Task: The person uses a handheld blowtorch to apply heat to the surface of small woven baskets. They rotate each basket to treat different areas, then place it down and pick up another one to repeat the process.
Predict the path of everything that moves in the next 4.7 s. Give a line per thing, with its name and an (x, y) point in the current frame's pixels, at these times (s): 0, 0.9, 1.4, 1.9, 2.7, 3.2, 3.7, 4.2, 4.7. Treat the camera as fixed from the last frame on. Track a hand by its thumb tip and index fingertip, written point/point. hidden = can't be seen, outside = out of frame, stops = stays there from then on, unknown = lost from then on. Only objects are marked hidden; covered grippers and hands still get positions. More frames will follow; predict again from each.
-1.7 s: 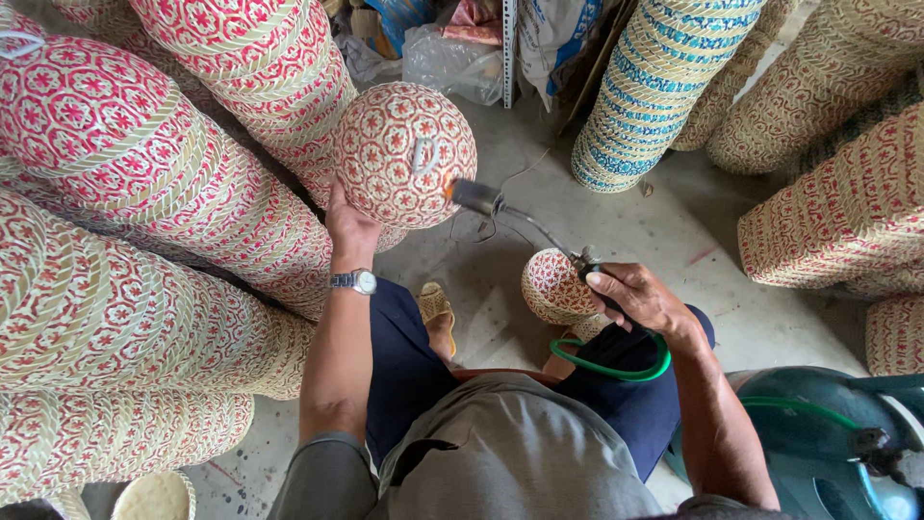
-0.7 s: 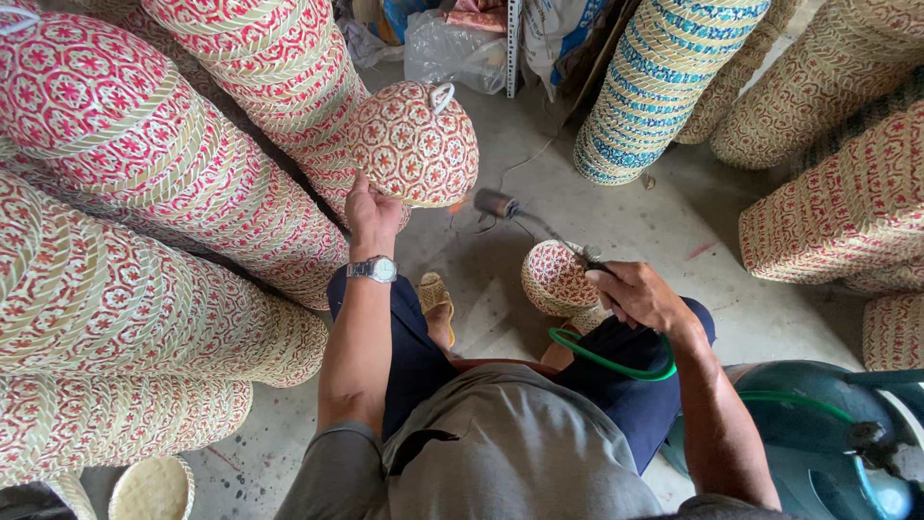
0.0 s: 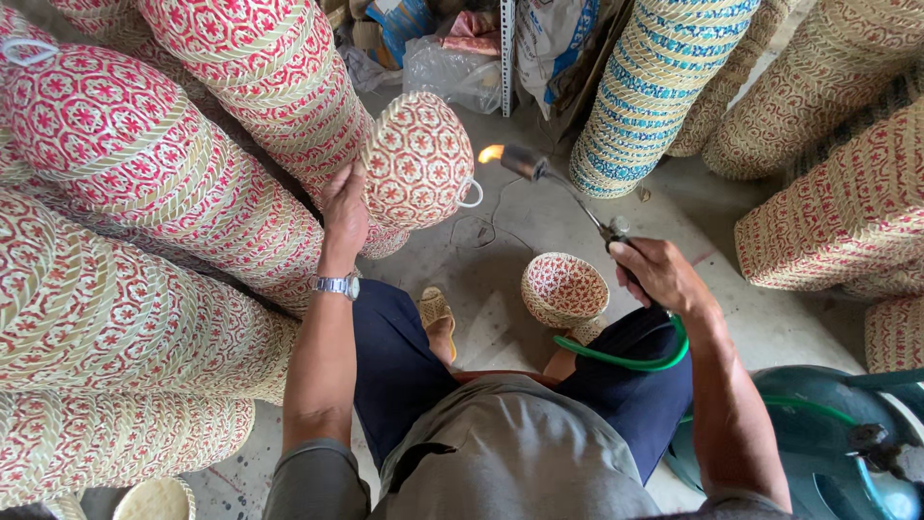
blowtorch with green hose: (595, 220) (563, 224) (577, 211) (560, 192) (570, 197) (517, 253) (526, 264) (511, 220) (579, 247)
red patterned woven basket with loop: (416, 160) (441, 173) (404, 161) (464, 196) (496, 238) (422, 179) (380, 177) (438, 191) (421, 181)
left hand: (358, 169)/(370, 162) (408, 195)/(414, 192) (424, 235)/(430, 224) (487, 274)/(493, 256) (436, 254)/(439, 260) (414, 238)/(398, 224) (394, 242)/(364, 230) (424, 250)/(413, 232) (384, 221)/(378, 218)
right hand: (609, 246)/(618, 276) (581, 250)/(597, 279) (593, 232)/(606, 263) (539, 236)/(564, 241) (577, 240)/(587, 243) (530, 283)/(545, 278) (550, 292)/(562, 289) (530, 250)/(544, 247) (592, 274)/(601, 295)

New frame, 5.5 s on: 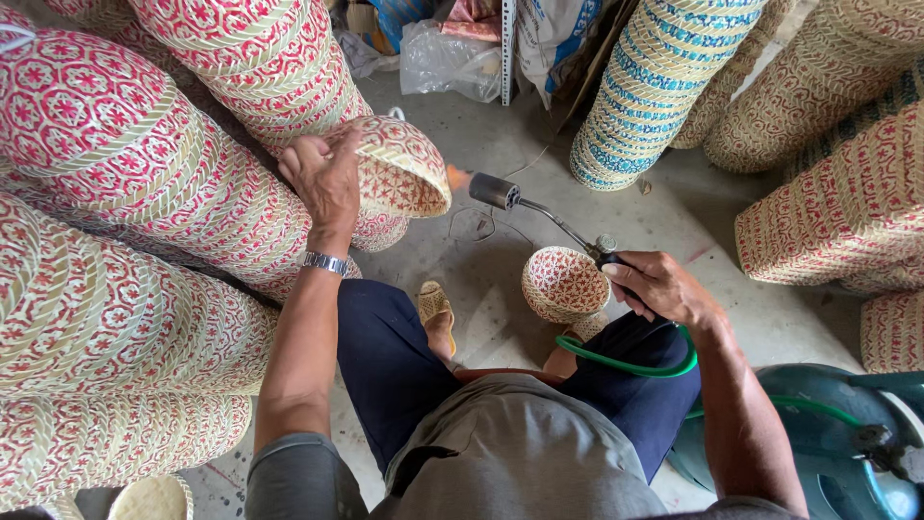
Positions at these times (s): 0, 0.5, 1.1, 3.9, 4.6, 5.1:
blowtorch with green hose: (583, 241) (584, 236) (594, 226) hidden (608, 170) (601, 167)
red patterned woven basket with loop: (390, 166) (417, 238) (421, 209) hidden hidden hidden
red patterned woven basket with loop: (554, 309) (554, 309) (554, 309) (554, 309) (554, 309) (538, 286)
smaller red patterned woven basket: (566, 282) (566, 282) (566, 282) (566, 282) (566, 282) (547, 266)
left hand: (351, 150)/(358, 127) (394, 184)/(405, 162) (361, 217)/(363, 178) outside (514, 270)/(517, 253) (536, 290)/(543, 281)

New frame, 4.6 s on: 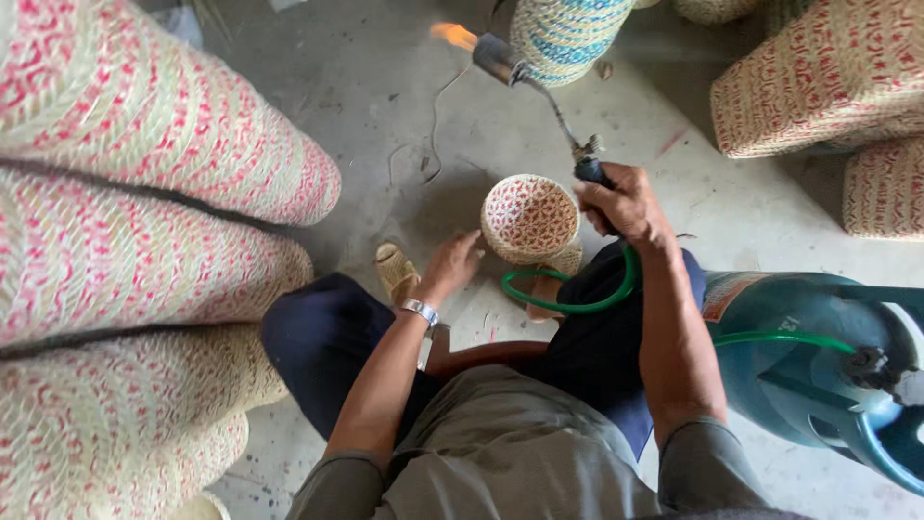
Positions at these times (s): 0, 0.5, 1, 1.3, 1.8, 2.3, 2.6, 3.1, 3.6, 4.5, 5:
blowtorch with green hose: (573, 140) (563, 132) (534, 154) (508, 184) (495, 245) (601, 278) (559, 372) (561, 403) (566, 409) (537, 423) (555, 419)
red patterned woven basket with loop: (520, 251) (510, 236) (454, 246) (451, 233) (450, 273) (401, 263) (319, 293) (268, 318) (228, 326) (201, 236) (213, 248)
smaller red patterned woven basket: (530, 217) (516, 221) (439, 234) (430, 242) (421, 369) outside stops
left hand: (481, 253)/(479, 232) (508, 253)/(514, 241) (460, 236)/(461, 246) (447, 239)/(455, 238) (439, 293)/(450, 294) (368, 325)/(378, 327) (236, 358)/(256, 374) (114, 397)/(144, 409) (37, 458)/(95, 411) (105, 377)/(122, 315) (92, 396)/(98, 335)
right hand: (579, 188)/(585, 201) (576, 179)/(580, 184) (545, 201)/(557, 205) (501, 244)/(528, 232) (467, 319)/(519, 286) (592, 317)/(597, 327) (592, 411)/(612, 400) (597, 451)/(619, 425) (600, 464)/(625, 445) (568, 464)/(601, 442) (586, 460)/(613, 443)

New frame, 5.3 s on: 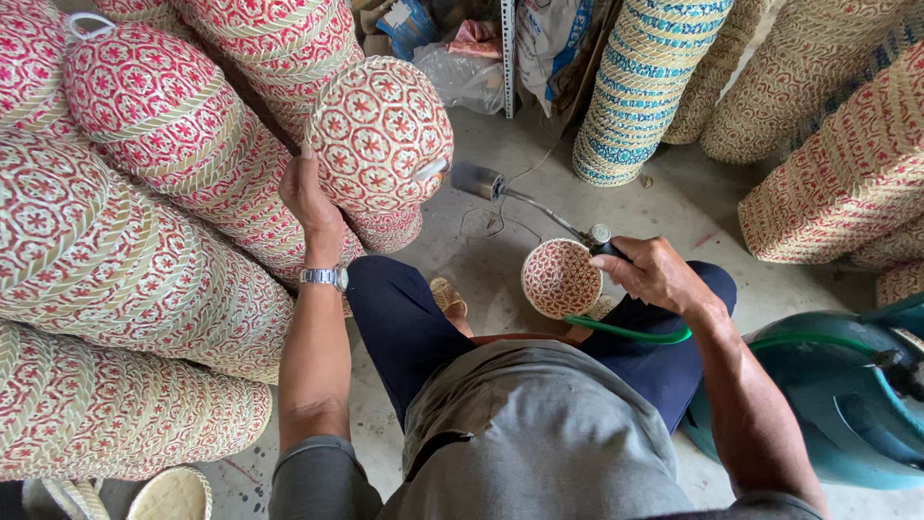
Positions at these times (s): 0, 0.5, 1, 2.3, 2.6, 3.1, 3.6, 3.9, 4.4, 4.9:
blowtorch with green hose: (575, 230) (564, 206) (571, 230) (570, 224) (612, 200) (588, 224) (590, 200) (593, 190) (564, 141) (597, 151)
red patterned woven basket with loop: (378, 136) (404, 167) (411, 162) (416, 150) (412, 153) (401, 137) (426, 142) (383, 129) (435, 140) (503, 164)
left hand: (306, 154)/(318, 176) (350, 163)/(354, 190) (364, 173)/(374, 176) (353, 172)/(364, 159) (337, 166)/(344, 163) (333, 175)/(347, 155) (413, 177)/(418, 167) (416, 201)/(422, 185) (450, 229)/(455, 216) (529, 251)/(536, 228)
right hand: (596, 261)/(618, 271) (587, 231)/(606, 241) (595, 255)/(618, 258) (598, 253)/(621, 268) (632, 234)/(653, 259) (612, 248)/(635, 272) (606, 239)/(625, 249) (608, 231)/(627, 238) (578, 182)/(600, 191) (569, 199)/(594, 208)

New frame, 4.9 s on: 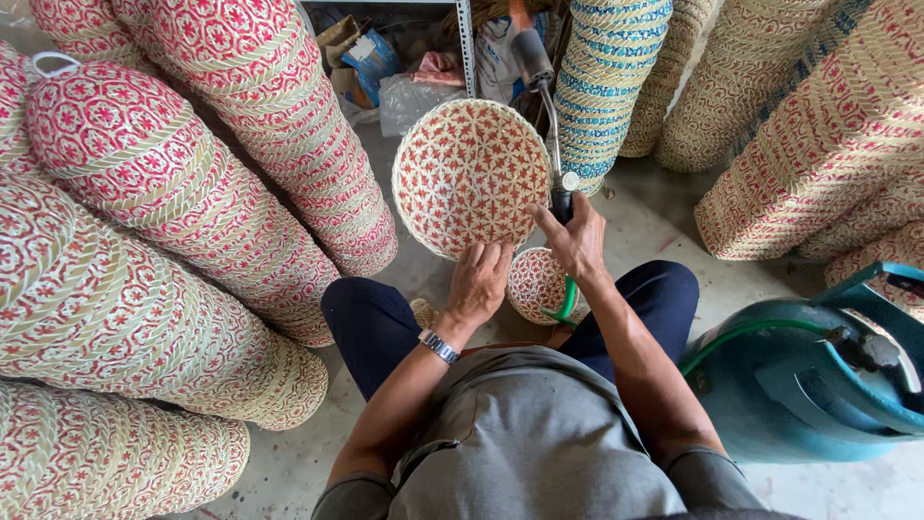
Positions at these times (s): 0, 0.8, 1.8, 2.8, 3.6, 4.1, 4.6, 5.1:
blowtorch with green hose: (557, 162) (564, 176) (509, 246) (527, 232) (555, 235) (531, 224) (572, 245) (514, 241)
red patterned woven basket with loop: (471, 179) (481, 228) (372, 176) (389, 187) (417, 187) (445, 202) (412, 197) (444, 210)
left hand: (502, 260)/(507, 238) (431, 254)/(437, 247) (381, 245)/(361, 232) (381, 250)/(366, 236) (376, 226)/(368, 214) (400, 225)/(398, 216) (362, 212)/(370, 219) (402, 241)/(405, 234)
right hand: (535, 208)/(560, 215) (566, 216)/(579, 224) (529, 280)/(544, 273) (545, 263)/(557, 263) (566, 267)/(576, 281) (539, 258)/(552, 258) (585, 266)/(599, 295) (545, 265)/(557, 282)

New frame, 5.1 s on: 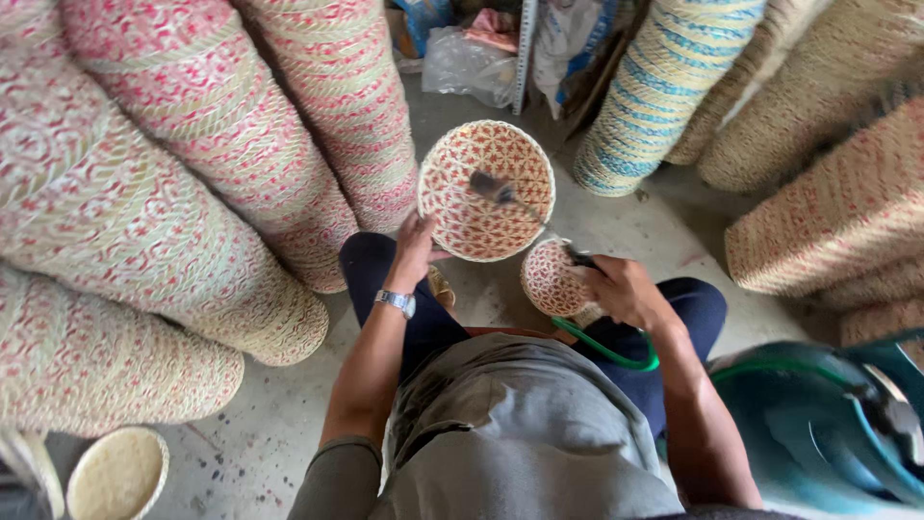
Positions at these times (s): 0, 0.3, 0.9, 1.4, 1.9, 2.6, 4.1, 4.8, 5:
blowtorch with green hose: (556, 238) (639, 192) (624, 175) (643, 200) hidden hidden (658, 190) (625, 204) (622, 203)
red patterned woven basket with loop: (485, 191) (519, 214) (501, 229) (298, 171) (304, 362) (281, 409) (314, 294) hidden hidden
smaller red patterned woven basket: (557, 277) (557, 277) (557, 277) (557, 277) (557, 277) (557, 277) (557, 277) (526, 292) (498, 311)
left hand: (437, 214)/(439, 207) (472, 237)/(480, 233) (529, 293)/(525, 247) (346, 211)/(344, 198) (283, 395)/(277, 404) (355, 391)/(329, 389) (477, 191)/(470, 165) (521, 295)/(531, 289) (507, 308)/(512, 305)
right hand: (583, 270)/(591, 289) (608, 226)/(627, 239) (611, 221)/(616, 228) (627, 214)/(623, 223) (626, 206)/(624, 226) (617, 203)/(622, 218) (635, 224)/(640, 226) (621, 232)/(619, 243) (617, 230)/(617, 241)

